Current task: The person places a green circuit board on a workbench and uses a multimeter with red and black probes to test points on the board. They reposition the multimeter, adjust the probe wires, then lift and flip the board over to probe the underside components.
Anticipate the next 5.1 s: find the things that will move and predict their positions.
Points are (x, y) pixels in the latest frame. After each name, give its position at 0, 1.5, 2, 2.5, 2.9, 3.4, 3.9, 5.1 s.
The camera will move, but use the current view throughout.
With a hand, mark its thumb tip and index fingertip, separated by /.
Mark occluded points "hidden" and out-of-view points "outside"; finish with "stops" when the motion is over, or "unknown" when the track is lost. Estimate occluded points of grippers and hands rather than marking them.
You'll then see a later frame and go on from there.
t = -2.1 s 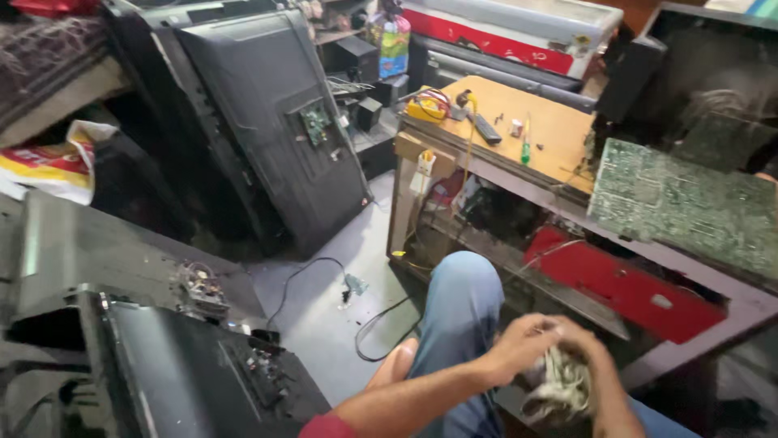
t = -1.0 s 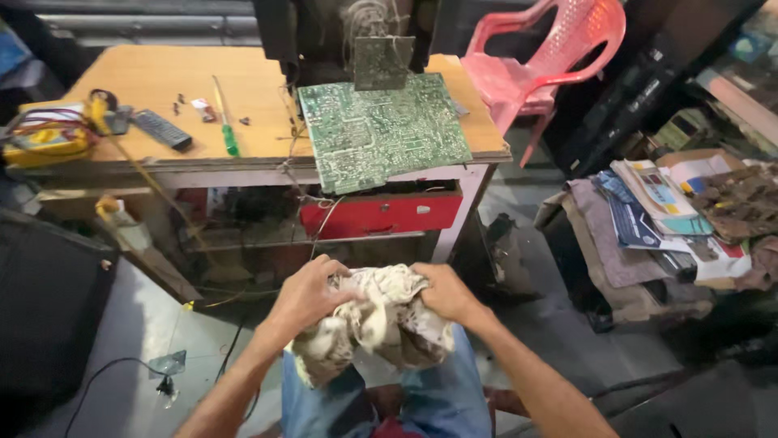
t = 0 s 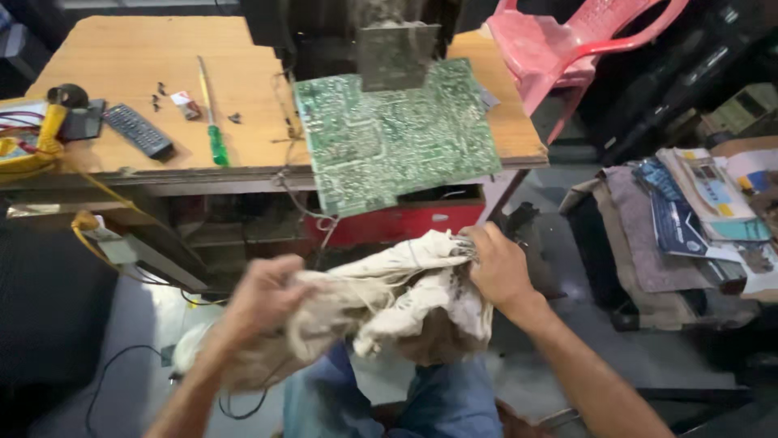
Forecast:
cream patterned cloth: (365, 304) (392, 350) (396, 352) (399, 339) stops
left hand: (315, 277)/(296, 286) (330, 336)/(328, 333) (320, 306)/(310, 313) (301, 217)/(295, 210) (328, 221)/(319, 204) stops
right hand: (478, 255)/(465, 226) (465, 304)/(475, 284) (502, 266)/(495, 268) (526, 175)/(518, 175) (510, 178)/(504, 174) (498, 183)/(492, 183) (502, 182)/(495, 189) (507, 186)/(501, 191)

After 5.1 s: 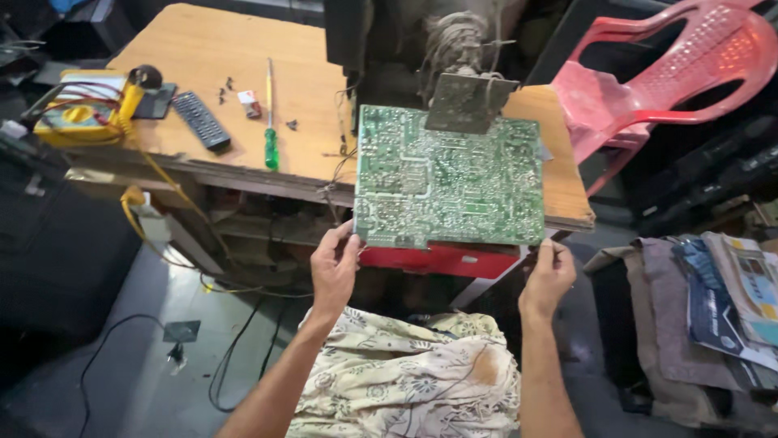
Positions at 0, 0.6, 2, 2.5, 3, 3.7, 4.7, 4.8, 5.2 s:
yellow analog multimeter: (85, 107) (85, 107) (93, 106) (57, 123) (101, 177) (254, 211) (272, 336) (254, 300) (321, 204)
red test probe with lead: hidden hidden (33, 102) outside outside (283, 288) (423, 398) (432, 406) (466, 432)
black test probe with lead: hidden hidden (47, 95) outside (3, 251) (432, 279) (452, 392) (454, 401) (459, 432)
left hand: (356, 239)/(358, 223) (358, 244)/(359, 231) (78, 104)/(50, 115) (45, 151)/(26, 150) (122, 258)/(50, 245) (209, 278)/(189, 243) (227, 320)/(235, 277) (219, 304)/(209, 265) (272, 267)/(269, 229)
right hand: (547, 242)/(540, 246) (552, 245)/(542, 249) (367, 322)/(366, 324) (217, 275)/(220, 271) (124, 247)/(98, 211) (380, 240)/(372, 236) outside/(695, 433) outside/(683, 428) (485, 416)/(477, 390)

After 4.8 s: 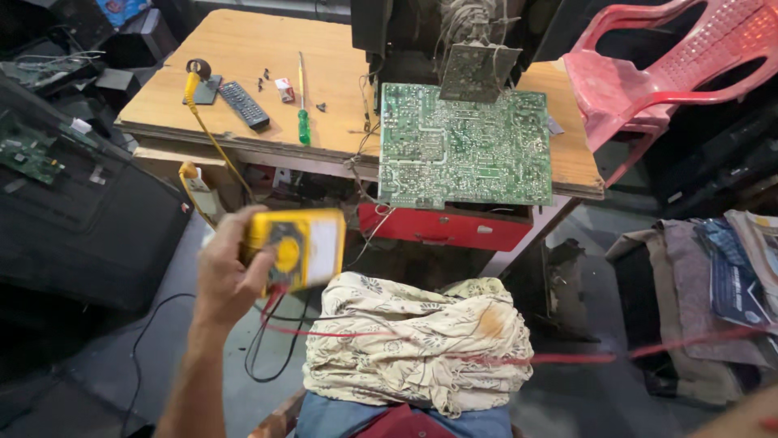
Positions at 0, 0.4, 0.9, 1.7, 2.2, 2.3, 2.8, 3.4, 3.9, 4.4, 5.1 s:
large green circuit board: (464, 146) (464, 146) (464, 146) (464, 146) (464, 146) (464, 146) (464, 146) (468, 148) (446, 147) stops
yellow analog multimeter: (295, 249) (352, 168) (432, 230) (584, 224) (616, 107) (599, 102) (561, 101) (559, 100) (547, 103) stops
red test probe with lead: (453, 349) (485, 381) (498, 405) (498, 405) hidden hidden hidden hidden hidden hidden hidden
black test probe with lead: (473, 352) (479, 385) (466, 365) (466, 365) hidden hidden hidden hidden hidden hidden hidden
left hand: (268, 248)/(260, 215) (312, 217)/(308, 187) (413, 259)/(440, 256) (533, 270)/(518, 229) (570, 265)/(567, 254) (560, 265)/(557, 256) (555, 271)/(548, 253) (500, 215)/(509, 224) (473, 212)/(485, 224) (469, 213)/(480, 227) (479, 223)/(488, 229)
right hand: (737, 374)/(687, 361) (503, 372)/(495, 350) (450, 274)/(460, 242) (621, 222)/(612, 207) (651, 99)/(646, 88) (631, 95)/(628, 85) (588, 89)/(582, 77) (586, 94)/(572, 87) (575, 95)/(562, 88) (572, 97)/(559, 92) (572, 98)/(568, 93)

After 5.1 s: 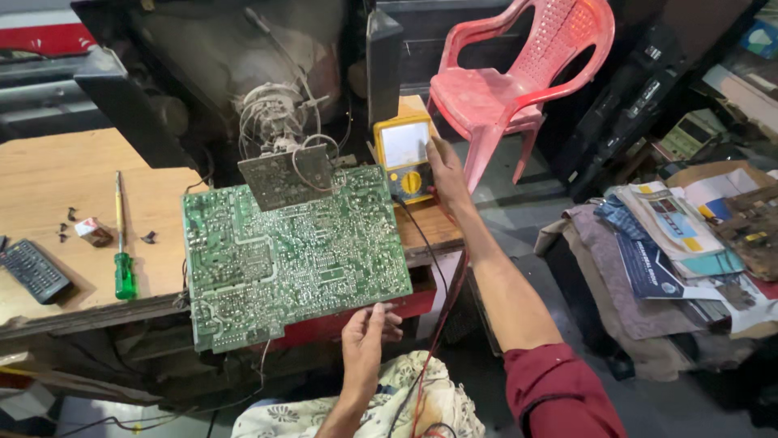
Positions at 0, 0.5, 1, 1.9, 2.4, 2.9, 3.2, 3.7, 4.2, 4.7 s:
left hand: (377, 309)/(391, 309) (416, 330)/(421, 331) (408, 355)/(412, 356) (418, 366)/(419, 367) (421, 374)/(417, 368) (418, 400)/(414, 387) (417, 400)/(416, 402) (417, 376)/(431, 368) (399, 363)/(416, 352) (385, 352)/(398, 342)
right hand: (430, 145)/(427, 137) (417, 189)/(421, 172) (414, 191)/(419, 176) (414, 187)/(421, 184) (412, 185)/(421, 186) (414, 187)/(424, 181) (469, 226)/(468, 225) (435, 434)/(431, 421) (412, 431)/(414, 426) outside

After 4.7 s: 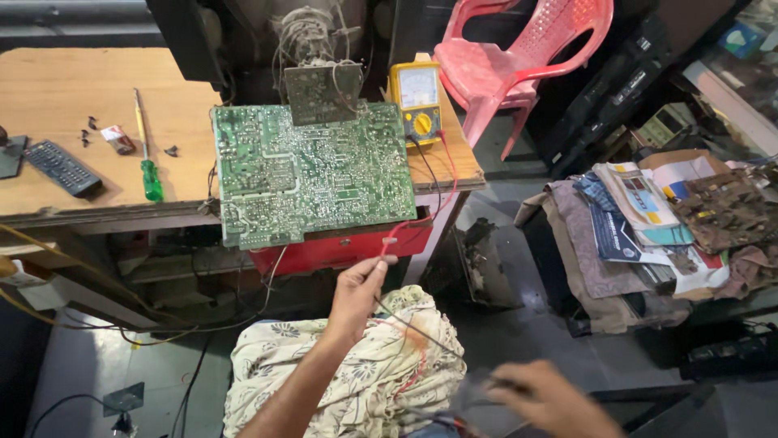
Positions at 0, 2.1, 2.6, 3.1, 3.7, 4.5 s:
black test probe with lead: (480, 389) outside outside outside (282, 10) (284, 37)
right hand: (496, 399)/(495, 390) outside outside outside (288, 14)/(283, 3) (326, 20)/outside

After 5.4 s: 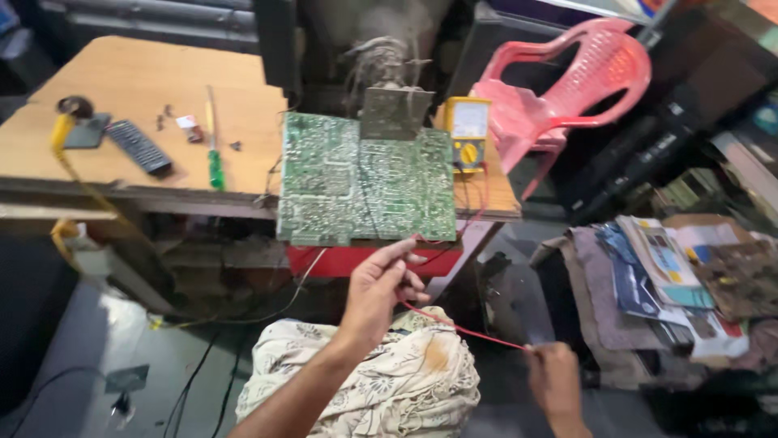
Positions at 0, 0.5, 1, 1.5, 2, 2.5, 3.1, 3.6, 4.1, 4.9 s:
red test probe with lead: (535, 353) (560, 287) (487, 255) (469, 249) (470, 248) (470, 256) (468, 296) (365, 336) (334, 327) (262, 361)
black power cord: (201, 377) (201, 377) (201, 377) (201, 377) (201, 377) (201, 377) (201, 377) (216, 377) (215, 366) (211, 364)
left hand: (399, 261)/(411, 241) (352, 294)/(358, 282) (283, 259)/(277, 245) (287, 244)/(281, 230) (284, 244)/(284, 233) (279, 247)/(279, 236) (271, 287)/(262, 278) (245, 274)/(244, 274) (227, 288)/(228, 288) (219, 280)/(219, 280)
right hand: (529, 351)/(534, 349) (593, 311)/(580, 304) (497, 265)/(496, 253) (468, 245)/(466, 235) (473, 244)/(468, 232) (471, 248)/(466, 237) (464, 289)/(466, 289) (350, 334)/(349, 325) (313, 327)/(312, 319) (250, 368)/(244, 361)

